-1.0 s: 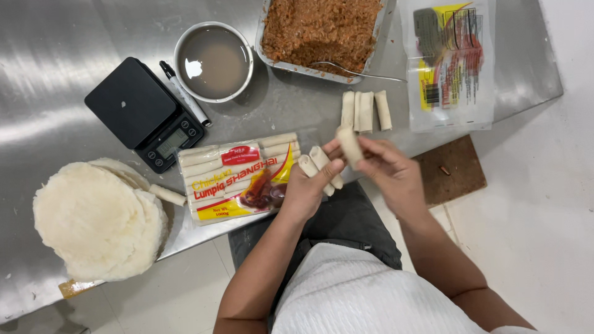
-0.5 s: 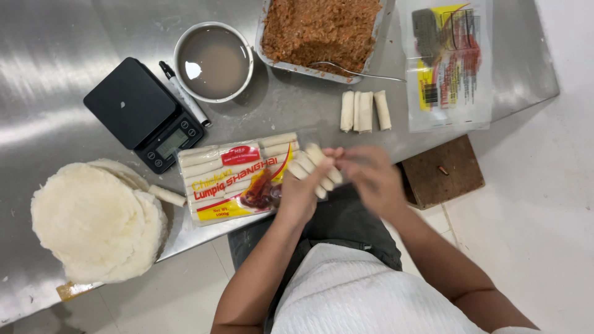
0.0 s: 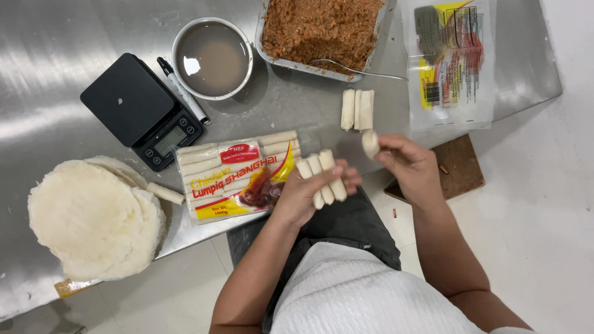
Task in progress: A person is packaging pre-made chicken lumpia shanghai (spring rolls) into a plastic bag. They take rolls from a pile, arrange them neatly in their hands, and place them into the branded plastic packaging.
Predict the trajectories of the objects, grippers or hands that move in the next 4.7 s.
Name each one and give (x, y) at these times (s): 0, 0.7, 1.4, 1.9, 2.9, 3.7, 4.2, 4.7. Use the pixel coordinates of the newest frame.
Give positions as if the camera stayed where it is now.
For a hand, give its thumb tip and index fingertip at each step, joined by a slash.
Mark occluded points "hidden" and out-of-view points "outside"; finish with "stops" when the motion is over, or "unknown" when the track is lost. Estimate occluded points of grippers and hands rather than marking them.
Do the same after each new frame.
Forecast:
bunch of lumpia rolls: (322, 178) (320, 178) (296, 168) (320, 188) (323, 168) (340, 165) hidden hidden
lumpia roll: (333, 175) (327, 174) (299, 164) (325, 187) (323, 170) hidden hidden hidden
lumpia roll: (370, 144) (341, 166) (309, 157) (338, 185) (329, 161) hidden hidden hidden
lumpia roll: (367, 109) (367, 109) (370, 108) (350, 167) (336, 151) (347, 153) hidden hidden
left hand: (342, 173)/(347, 167) (349, 185)/(340, 174) (311, 160)/(305, 150) (353, 184)/(346, 175) (327, 159)/(328, 153) (317, 163)/(311, 155) (319, 161)/(317, 154) (326, 161)/(322, 150)
right hand: (374, 158)/(374, 144) (352, 187)/(350, 167) (368, 126)/(380, 110) (357, 178)/(355, 163) (339, 208)/(343, 152) (345, 189)/(353, 156) (319, 181)/(306, 143) (315, 172)/(292, 143)

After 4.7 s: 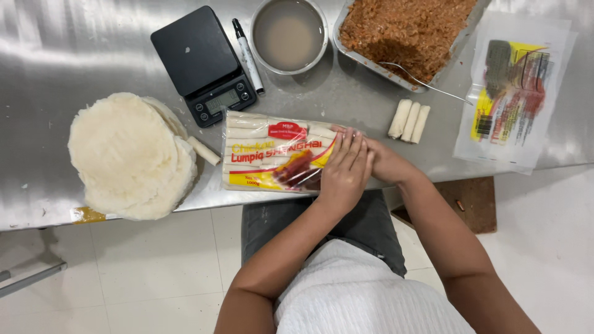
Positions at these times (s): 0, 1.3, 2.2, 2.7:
left hand: (371, 159)/(370, 147) (312, 165)/(311, 135) (319, 137)/(316, 123) (340, 153)/(331, 121)
right hand: (348, 169)/(335, 135) (346, 173)/(344, 167) (335, 178)/(351, 181) (335, 182)/(348, 183)

